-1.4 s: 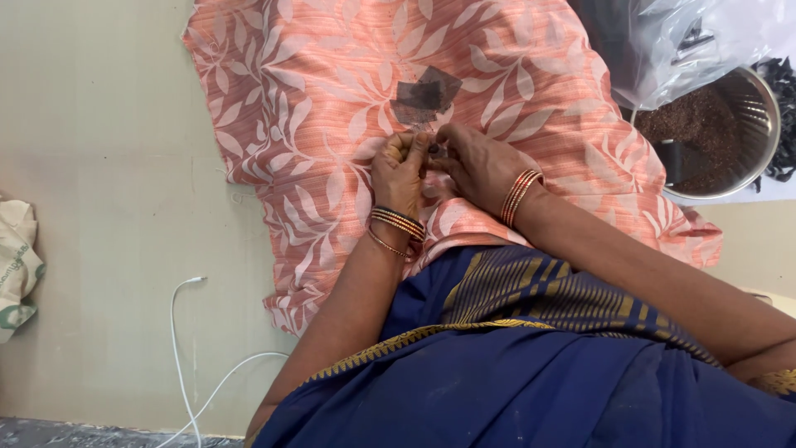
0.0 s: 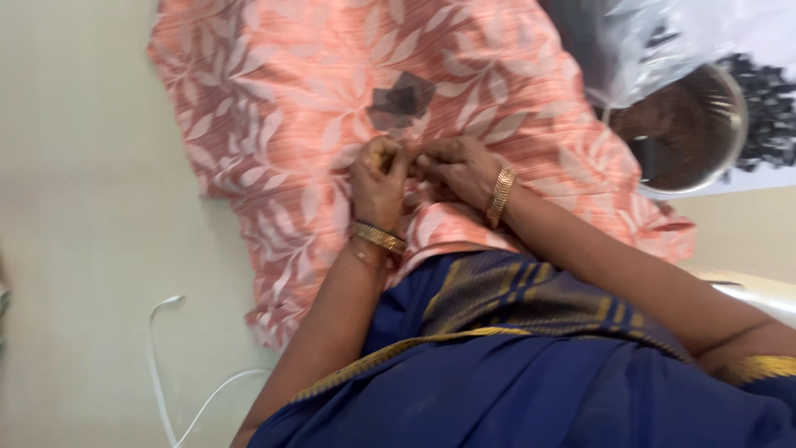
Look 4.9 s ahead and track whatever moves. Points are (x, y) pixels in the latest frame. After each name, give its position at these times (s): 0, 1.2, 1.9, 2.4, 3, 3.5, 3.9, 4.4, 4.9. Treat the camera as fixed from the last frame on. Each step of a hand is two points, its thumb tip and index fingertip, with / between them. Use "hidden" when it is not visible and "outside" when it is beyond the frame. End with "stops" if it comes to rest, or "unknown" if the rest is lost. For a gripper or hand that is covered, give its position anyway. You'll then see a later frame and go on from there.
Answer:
small twisted black packet: (412, 162) (414, 170) outside hidden hidden hidden hidden hidden hidden
left hand: (407, 141)/(405, 159) (414, 158)/(407, 166) (379, 138)/(400, 149) (368, 134)/(397, 148) (340, 134)/(389, 147) (322, 143)/(377, 141) (307, 152)/(360, 145) (309, 157)/(327, 129) (318, 141)/(347, 126)
right hand: (422, 162)/(423, 164) (422, 180)/(419, 178) outside/(786, 164) (781, 158)/(787, 170) (633, 53)/(632, 45) (627, 59)/(622, 47) (626, 28)/(621, 21) (619, 24)/(619, 25) (695, 20)/(696, 18)

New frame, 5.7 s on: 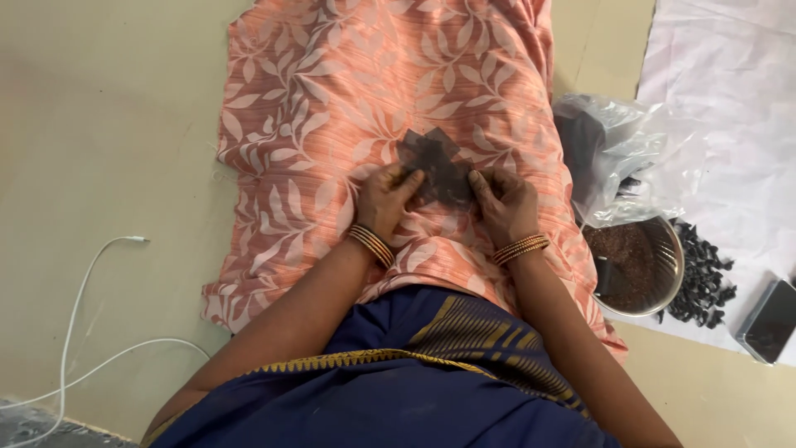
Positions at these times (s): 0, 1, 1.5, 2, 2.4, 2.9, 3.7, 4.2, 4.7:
black mesh square wrapper: hidden hidden hidden (428, 191) (448, 205) (447, 210) (443, 212) (446, 213) (450, 210)
left hand: (427, 175)/(430, 174) (427, 169)/(417, 154) (442, 179)/(448, 181) (429, 180)/(433, 182) (447, 199)/(458, 201) (446, 210)/(460, 204) (443, 221)/(463, 211) (444, 219)/(462, 211) (442, 211)/(460, 205)
right hand: (472, 173)/(471, 184) (485, 166)/(480, 169) (468, 189)/(470, 185) (622, 253)/(629, 251) (600, 239)/(605, 237) (620, 209)/(623, 208) (460, 215)/(456, 208) (462, 214)/(451, 203) (474, 194)/(475, 187)

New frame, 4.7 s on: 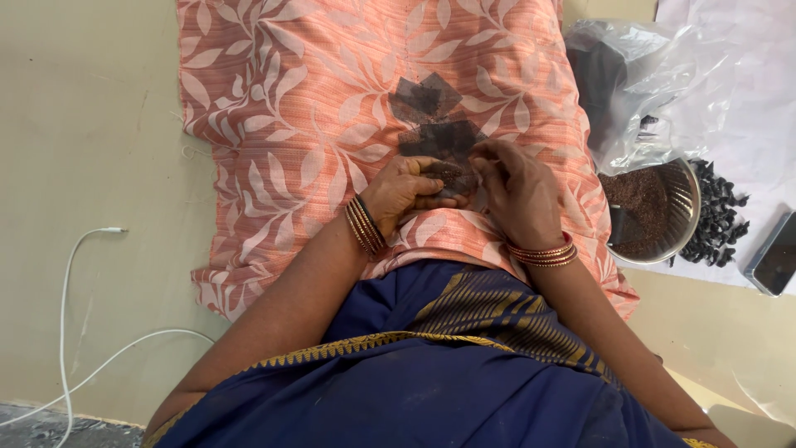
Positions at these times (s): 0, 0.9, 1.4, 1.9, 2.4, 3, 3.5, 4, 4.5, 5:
left hand: (442, 180)/(460, 171) (437, 175)/(450, 168) (441, 185)/(453, 177) (435, 183)/(432, 171) (430, 173)/(432, 167) (446, 169)/(447, 179) (441, 187)/(444, 183) (444, 185)/(440, 171) (447, 189)/(445, 183) (445, 186)/(431, 163)
right hand: (478, 161)/(478, 153) (487, 179)/(464, 169) (470, 183)/(460, 173) (461, 189)/(459, 181) (463, 185)/(460, 176) (459, 182)/(460, 171) (457, 183)/(456, 169) (467, 174)/(470, 166) (464, 187)/(459, 174) (464, 193)/(458, 183)

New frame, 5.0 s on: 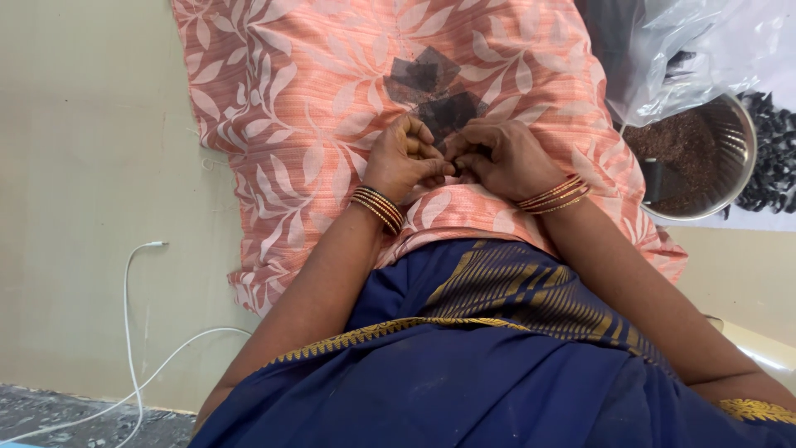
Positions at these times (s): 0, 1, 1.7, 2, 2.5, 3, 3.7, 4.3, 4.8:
black mesh square wrapper: (453, 165) (444, 159) (448, 140) (442, 141) (437, 137) (437, 134) (437, 135) (430, 132) (439, 134)
left hand: (445, 160)/(427, 139) (453, 167)/(458, 153) (440, 144)/(441, 137) (436, 137)/(435, 137) (433, 128)/(431, 128) (434, 126)/(431, 129) (431, 132)/(424, 130) (426, 130)/(426, 135) (438, 129)/(433, 133)
right hand: (461, 163)/(453, 154) (450, 157)/(444, 150) (447, 150)/(445, 158) (445, 142)/(439, 157) (440, 137)/(437, 155) (439, 135)/(435, 151) (444, 136)/(438, 146) (436, 153)/(435, 135) (447, 152)/(448, 148)

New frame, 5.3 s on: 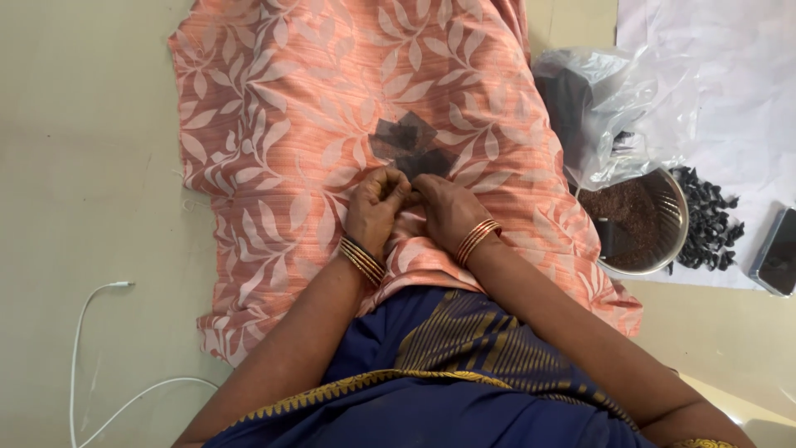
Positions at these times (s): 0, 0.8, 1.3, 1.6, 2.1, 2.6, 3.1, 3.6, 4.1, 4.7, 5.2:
black mesh square wrapper: (412, 189) (405, 189) (412, 189) (413, 190) (404, 188) (400, 193) (409, 197) (399, 191) (403, 199) (409, 191) (441, 187)
right hand: (411, 203)/(417, 189) (404, 210)/(409, 193) (411, 195)/(411, 206) (417, 199)/(420, 203) (407, 194)/(411, 197) (402, 203)/(411, 196) (414, 213)/(412, 212) (400, 216)/(407, 197) (399, 207)/(401, 212) (416, 195)/(405, 181) (445, 192)/(448, 182)

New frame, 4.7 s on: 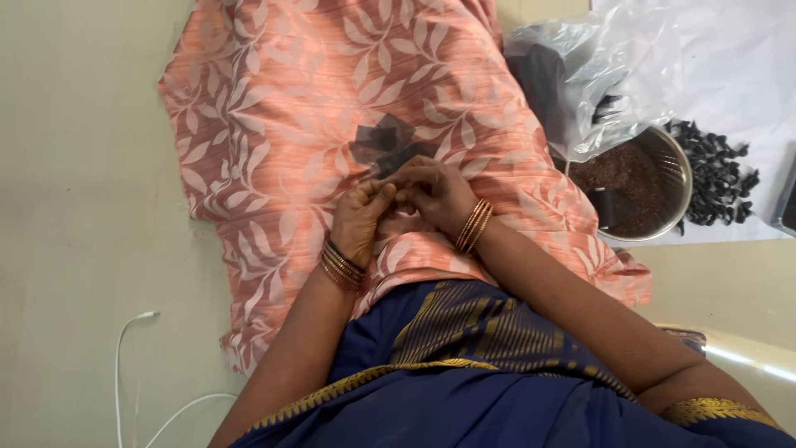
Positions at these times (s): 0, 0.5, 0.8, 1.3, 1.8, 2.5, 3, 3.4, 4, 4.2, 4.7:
stack of black mesh squares: (404, 154) (404, 154) (404, 154) (404, 154) (404, 154) (404, 154) (395, 176) (394, 170) stops
black mesh square wrapper: (397, 190) (425, 183) (710, 156) (694, 227) hidden hidden hidden hidden hidden hidden hidden
black mesh square wrapper: hidden hidden hidden hidden hidden hidden hidden (381, 157) (406, 154) (400, 173) (401, 187)
left hand: (391, 185)/(400, 182) (394, 183)/(395, 184) (375, 173)/(387, 186) (374, 170)/(387, 184) (343, 163)/(371, 176) (340, 157)/(366, 171) (385, 169)/(381, 167) (365, 163)/(361, 165) (377, 168)/(371, 166) (361, 155)/(412, 177) (395, 178)/(407, 174)
right hand: (404, 194)/(390, 182) (431, 187)/(431, 177) (705, 149)/(708, 150) (698, 226)/(704, 227) (677, 141)/(684, 147) (436, 152)/(426, 124) (414, 196)/(405, 149) (419, 188)/(410, 155) (422, 154)/(417, 148) (424, 161)/(412, 152) (591, 152)/(599, 152)

